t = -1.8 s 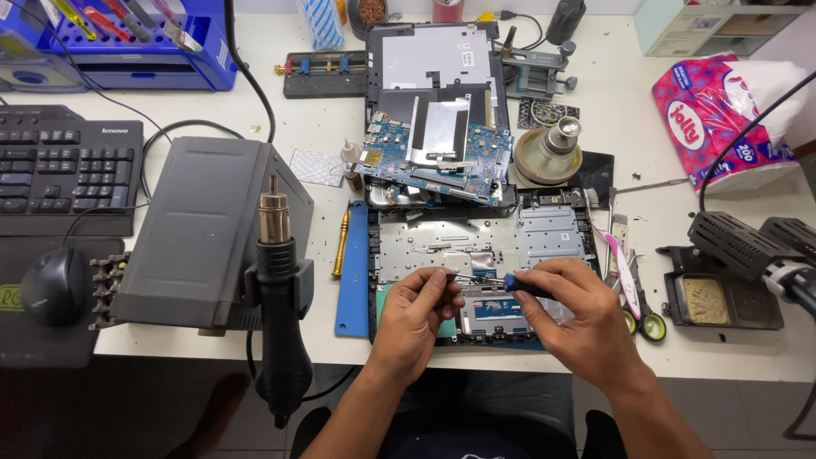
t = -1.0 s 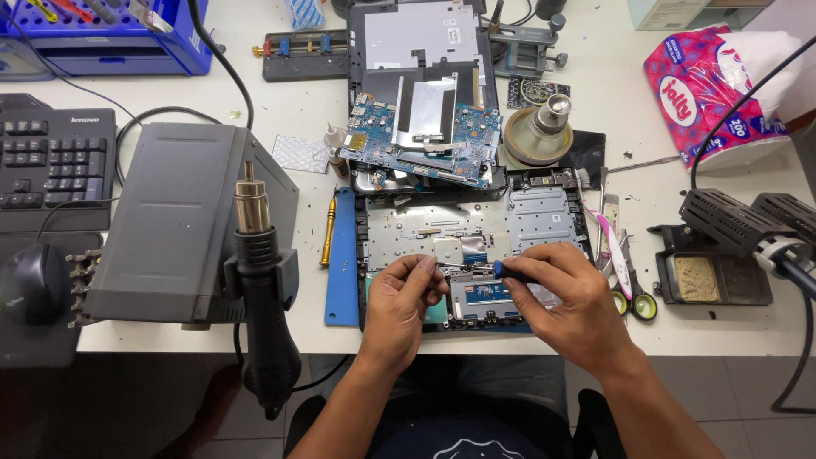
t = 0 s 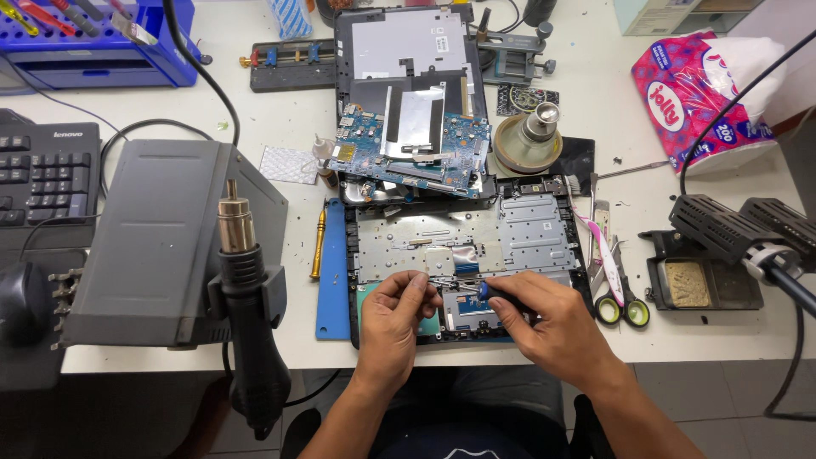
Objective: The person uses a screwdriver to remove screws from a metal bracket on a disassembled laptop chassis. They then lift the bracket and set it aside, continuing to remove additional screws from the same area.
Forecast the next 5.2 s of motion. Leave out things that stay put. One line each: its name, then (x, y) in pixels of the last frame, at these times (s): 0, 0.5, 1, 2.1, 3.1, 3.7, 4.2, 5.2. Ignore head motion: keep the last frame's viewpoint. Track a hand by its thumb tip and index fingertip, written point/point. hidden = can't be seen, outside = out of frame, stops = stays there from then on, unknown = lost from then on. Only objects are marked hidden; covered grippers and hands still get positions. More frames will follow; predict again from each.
blue and black screwdriver: (488, 292) (505, 285) (549, 254) (536, 247) hidden hidden (550, 264) (550, 264)
thin metal bracket strip: (431, 242) (431, 242) (431, 242) (431, 242) (431, 242) (423, 234) (426, 239) (454, 235)
left hand: (422, 278)/(429, 281) (427, 276)/(434, 277) (417, 237)/(422, 233) (404, 250)/(413, 237) (405, 258)/(407, 249) (405, 235)/(420, 245) (418, 232)/(429, 244) (410, 259)/(413, 263)
right hand: (493, 305)/(485, 282) (498, 302)/(488, 280) (533, 270)/(528, 251) (524, 259)/(529, 243) (460, 240)/(466, 240) (461, 243)/(457, 251) (455, 255)/(453, 264) (485, 257)/(481, 263)

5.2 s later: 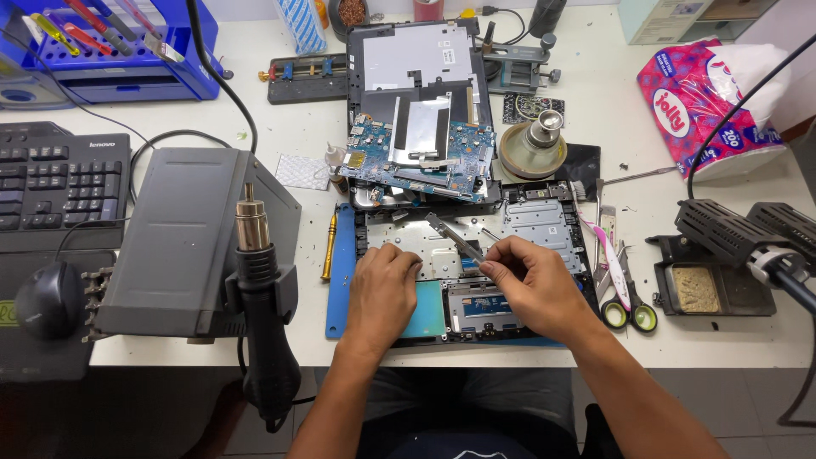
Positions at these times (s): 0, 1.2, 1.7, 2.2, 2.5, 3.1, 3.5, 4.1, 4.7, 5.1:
thin metal bracket strip: (458, 240) (471, 261) (492, 293) (490, 293) (491, 311) (491, 328) stops
left hand: (416, 263)/(419, 267) (420, 262)/(424, 240) (459, 294)/(465, 292) (453, 296)/(460, 295) (454, 310)/(463, 304) (461, 336)/(456, 326) (463, 338)/(458, 330) (454, 339)/(447, 331) (459, 336)/(450, 331) (463, 333)/(457, 329)
right hand: (488, 261)/(484, 267) (510, 263)/(502, 270) (531, 299)/(524, 293) (526, 298)/(520, 288) (528, 313)/(520, 304) (527, 330)/(519, 313) (523, 334)/(520, 324) (528, 328)/(524, 319) (529, 328)/(522, 321) (525, 333)/(516, 324)

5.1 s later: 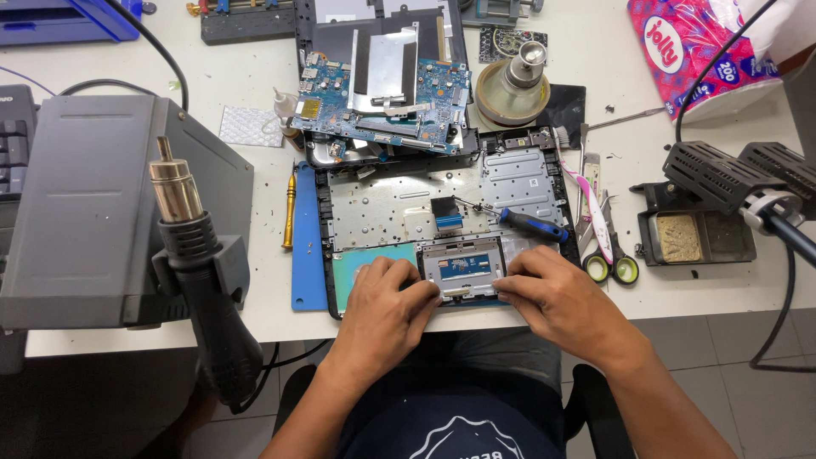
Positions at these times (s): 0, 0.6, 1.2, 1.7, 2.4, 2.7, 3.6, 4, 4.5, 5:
blue and black screwdriver: (514, 219) (514, 219) (514, 219) (514, 219) (514, 219) (514, 219) (514, 219) (514, 219) (513, 219) (487, 274)
thin metal bracket strip: (467, 292) (471, 292) (474, 292) (479, 292) (485, 291) (484, 289) (471, 293) (470, 294) (466, 293) (477, 297)
left hand: (439, 298)/(432, 293) (441, 305)/(434, 292) (443, 298)/(438, 292) (457, 301)/(449, 289) (469, 296)/(454, 290) (467, 293)/(453, 292) (442, 299)/(433, 295) (442, 298)/(431, 294) (430, 287)/(423, 275) (419, 227)/(431, 216)
right hand: (503, 294)/(494, 285) (510, 293)/(503, 277) (508, 292)/(505, 287) (513, 293)/(510, 285) (520, 292)/(512, 286) (516, 294)/(507, 285) (506, 295)/(504, 290) (506, 294)/(503, 288) (516, 232)/(522, 210) (505, 269)/(502, 240)

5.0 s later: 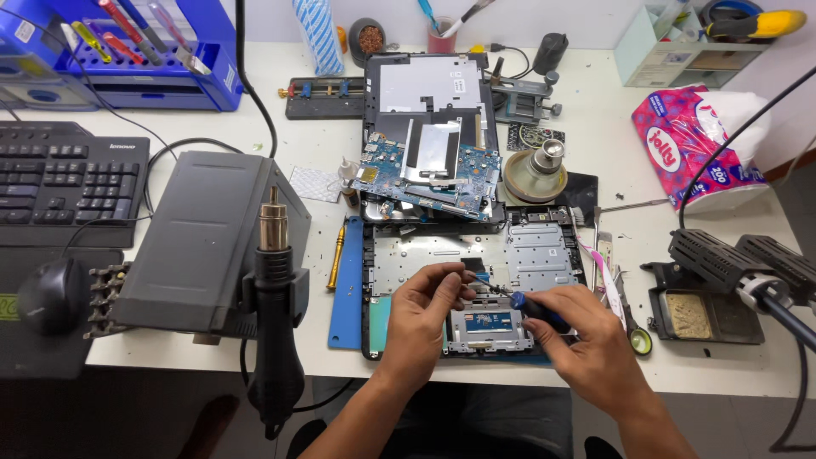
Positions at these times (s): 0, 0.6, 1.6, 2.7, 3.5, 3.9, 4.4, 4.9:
blue and black screwdriver: (525, 305) (519, 313) (542, 318) (585, 346) (571, 341) (545, 342) (537, 345) (543, 337)
left hand: (456, 278)/(466, 270) (454, 284)/(465, 287) (458, 297)/(471, 301) (513, 347)/(508, 346) (515, 345)/(510, 342) (516, 345)/(509, 343) (505, 349)/(502, 351) (478, 350)/(515, 313)
right hand: (529, 323)/(526, 298) (521, 332)/(515, 303) (548, 337)/(541, 305) (584, 359)/(597, 347) (567, 352)/(579, 341) (537, 359)/(561, 353) (526, 362)/(542, 345) (535, 369)/(537, 330)

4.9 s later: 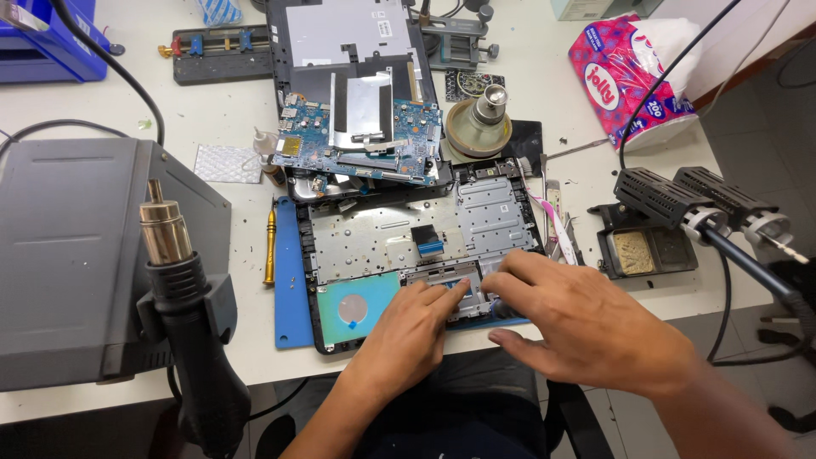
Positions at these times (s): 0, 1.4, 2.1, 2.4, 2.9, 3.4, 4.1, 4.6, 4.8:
blue and black screwdriver: (500, 305) (499, 312) (503, 310) (504, 312) (504, 304) (505, 307) (504, 312) (451, 274) (428, 273)
left hand: (435, 323)/(469, 280) (470, 326)/(465, 304) (457, 321)/(462, 304) (459, 320)/(463, 305) (445, 319)/(460, 300) (451, 318)/(462, 298) (445, 315)/(459, 284) (405, 317)/(410, 301) (396, 312)/(396, 297)
right hand: (495, 338)/(493, 298) (499, 329)/(484, 303) (502, 322)/(481, 297) (492, 328)/(486, 294) (489, 322)/(497, 291) (493, 322)/(491, 296) (511, 325)/(491, 306) (452, 289)/(453, 276) (426, 288)/(425, 275)

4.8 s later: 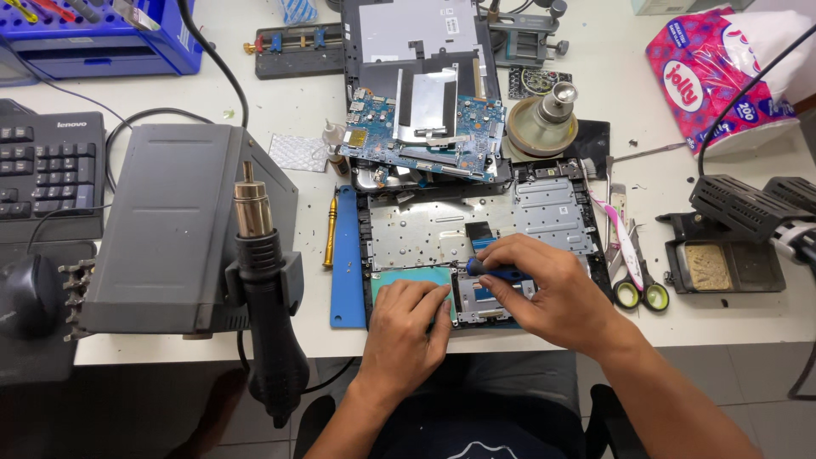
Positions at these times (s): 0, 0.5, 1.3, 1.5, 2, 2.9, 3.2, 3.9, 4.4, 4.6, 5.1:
blue and black screwdriver: (486, 268) (489, 262) (516, 287) (523, 288) (524, 286) (537, 285) (540, 282) (573, 308) (560, 308) stops
left hand: (449, 304)/(450, 289) (443, 300)/(445, 291) (433, 275)/(439, 274) (430, 275)/(440, 274) (436, 278)/(448, 279) (442, 275)/(452, 273) (444, 272)/(454, 268) (495, 314)/(491, 308) (495, 314)/(488, 311) (496, 317)/(498, 308) (504, 314)/(499, 314)
right hand: (482, 282)/(482, 269) (486, 275)/(486, 266) (520, 305)/(531, 289) (527, 306)/(539, 292) (534, 304)/(544, 282) (549, 304)/(563, 286) (551, 301)/(567, 283) (575, 320)/(578, 296) (561, 317)/(561, 300) stops

